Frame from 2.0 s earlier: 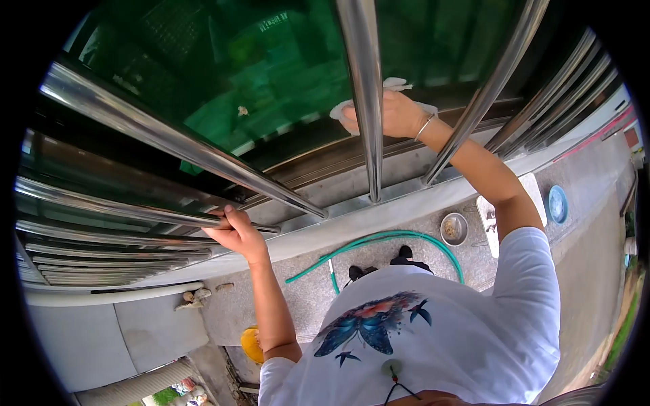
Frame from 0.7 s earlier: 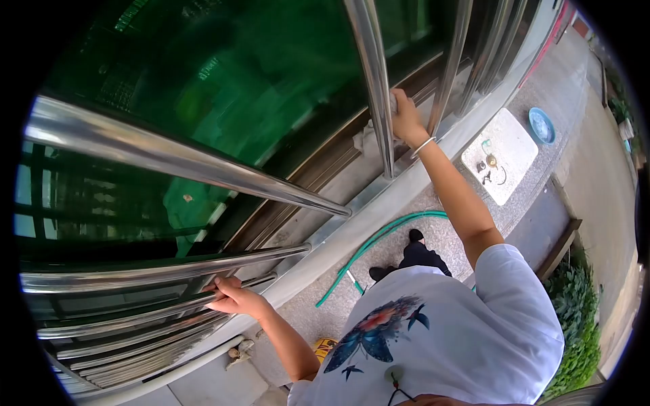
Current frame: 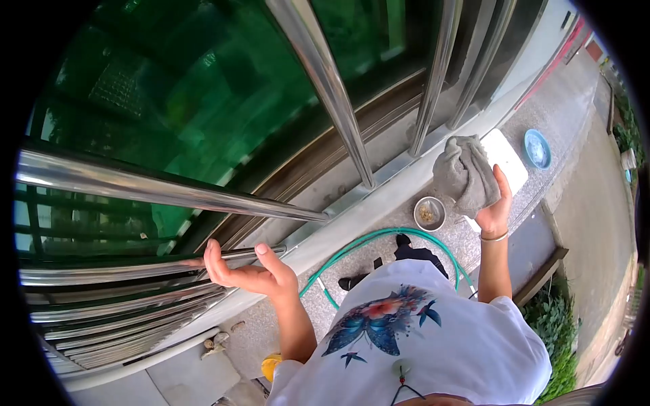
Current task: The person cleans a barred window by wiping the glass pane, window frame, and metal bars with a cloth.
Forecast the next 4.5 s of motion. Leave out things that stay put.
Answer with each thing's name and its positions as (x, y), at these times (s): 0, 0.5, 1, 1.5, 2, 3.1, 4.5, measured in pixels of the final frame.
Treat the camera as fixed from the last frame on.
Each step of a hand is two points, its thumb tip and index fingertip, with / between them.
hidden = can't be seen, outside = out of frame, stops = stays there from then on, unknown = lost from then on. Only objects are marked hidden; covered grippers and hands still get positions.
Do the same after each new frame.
gray cleaning cloth: (465, 175) (351, 84) (355, 104) outside (389, 101) (274, 359) (225, 308)
left hand: (258, 246)/(215, 247) (288, 198)/(270, 199) (290, 204)/(254, 201) (289, 202)/(259, 200) (286, 203)/(256, 199) (274, 361)/(266, 351) (226, 319)/(217, 302)
right hand: (496, 167)/(473, 153) (348, 101)/(331, 105) (370, 112)/(363, 110) outside (392, 105)/(380, 100) (266, 346)/(258, 343) (193, 267)/(202, 251)

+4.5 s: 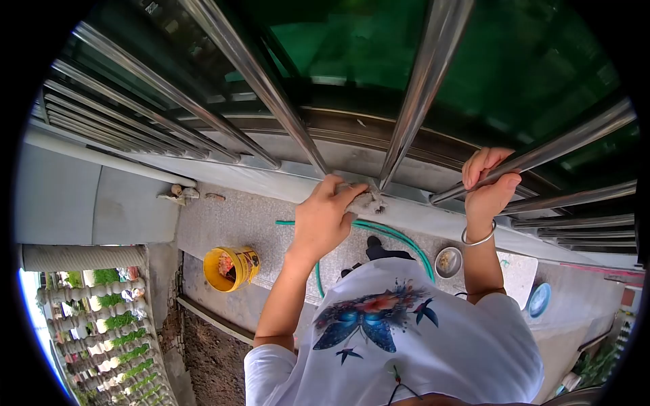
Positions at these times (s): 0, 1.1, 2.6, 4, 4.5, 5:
gray cleaning cloth: (361, 201) (251, 314) (155, 175) (168, 78) (124, 2) (134, 22)
left hand: (342, 212)/(359, 187) (235, 318)/(243, 310) (111, 149)/(107, 140) (122, 117)/(119, 111) stops
right hand: (520, 179)/(486, 157) (532, 166)/(492, 154) (148, 177)/(169, 147) (165, 68)/(164, 55) unknown

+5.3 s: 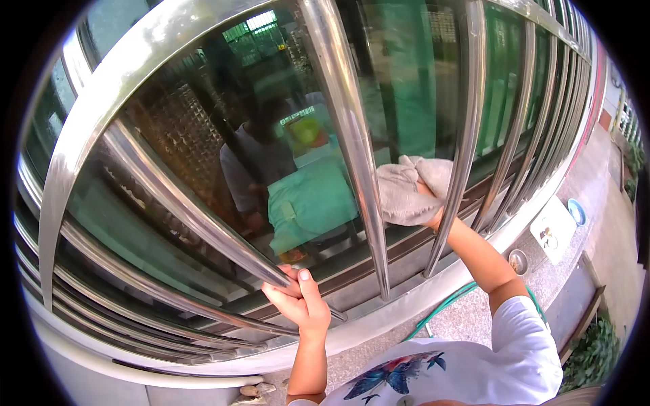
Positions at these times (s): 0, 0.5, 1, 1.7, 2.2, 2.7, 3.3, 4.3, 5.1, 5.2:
gray cleaning cloth: (411, 190) (416, 28) (253, 83) (423, 200) (445, 191) (363, 54) (181, 5) (334, 233) (353, 320) (353, 325)
left hand: (300, 272)/(281, 268) (300, 274)/(283, 271) (299, 273)/(283, 270) (302, 270)/(285, 263) (306, 271)/(286, 263) (306, 272)/(285, 265) (308, 274)/(288, 267) (305, 272)/(284, 264) (356, 342)/(338, 315) (336, 334)/(324, 312)
right hand: (386, 193)/(376, 173) (366, 11)/outside (251, 90)/(210, 39) (442, 205)/(425, 205) (520, 172)/(528, 113) (343, 87)/(357, 46) unknown

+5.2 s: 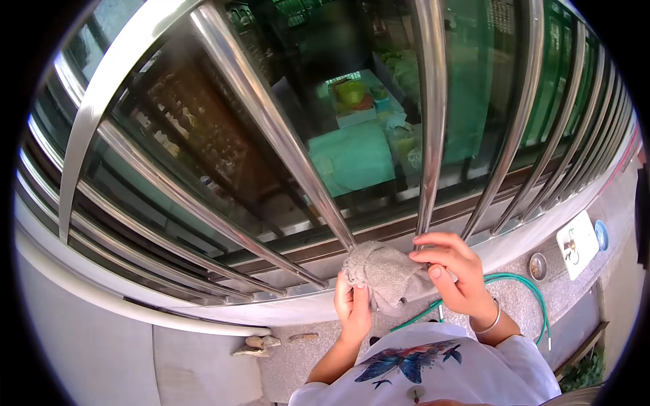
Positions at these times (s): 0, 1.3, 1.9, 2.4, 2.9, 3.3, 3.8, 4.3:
gray cleaning cloth: (386, 276) (204, 99) (244, 131) (275, 122) (290, 91) (142, 38) (209, 112) (273, 235)
left hand: (368, 283)/(359, 258) (265, 73)/(237, 40) (288, 112)/(276, 70) (294, 118)/(283, 78) (335, 94)/(331, 52) unknown
right hand: (431, 267)/(419, 256) (407, 203)/(413, 201) (405, 201)/(412, 199) (407, 201)/(411, 199) (407, 200)/(412, 202) (408, 200)/(413, 202) (408, 198)/(411, 199) (408, 195)/(410, 196)

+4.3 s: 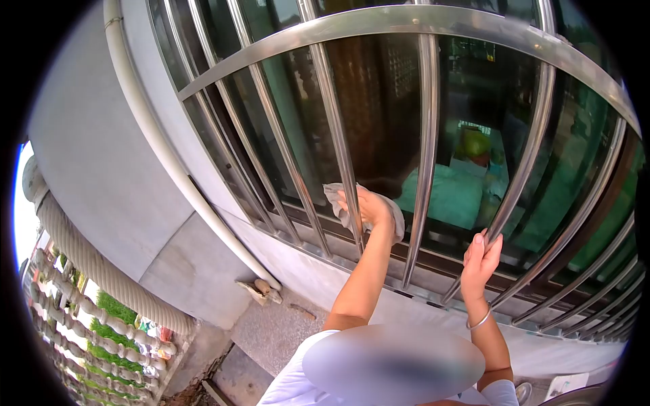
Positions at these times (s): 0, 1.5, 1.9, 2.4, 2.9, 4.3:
gray cleaning cloth: (361, 208) (298, 149) (361, 17) (282, 45) (327, 195) (273, 158)
left hand: (356, 188)/(341, 190) (289, 124)/(273, 129) (394, 28)/(395, 5) (257, 15)/(245, 14) (322, 179)/(304, 179) (289, 139)/(280, 121)

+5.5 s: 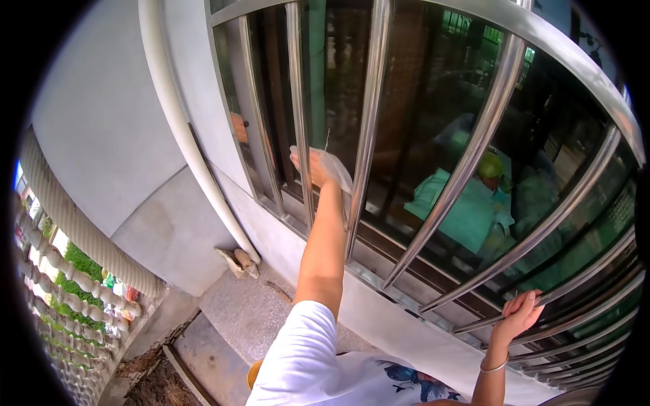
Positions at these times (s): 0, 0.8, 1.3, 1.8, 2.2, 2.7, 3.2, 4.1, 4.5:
gray cleaning cloth: (327, 167) (280, 162) (260, 58) (284, 163) (296, 172) (293, 141) (311, 126) (288, 122) (291, 173)
left hand: (313, 146)/(304, 147) (277, 143)/(268, 133) (295, 21)/(281, 4) (292, 153)/(272, 155) (300, 174)/(289, 164) (308, 144)/(307, 135) (294, 110)/(291, 98) (306, 135)/(292, 115) (305, 181)/(292, 166)
right hand: (533, 292)/(531, 288) (535, 290)/(534, 285) (529, 298)/(527, 293) (534, 294)/(520, 302) (534, 293)/(526, 297) stops

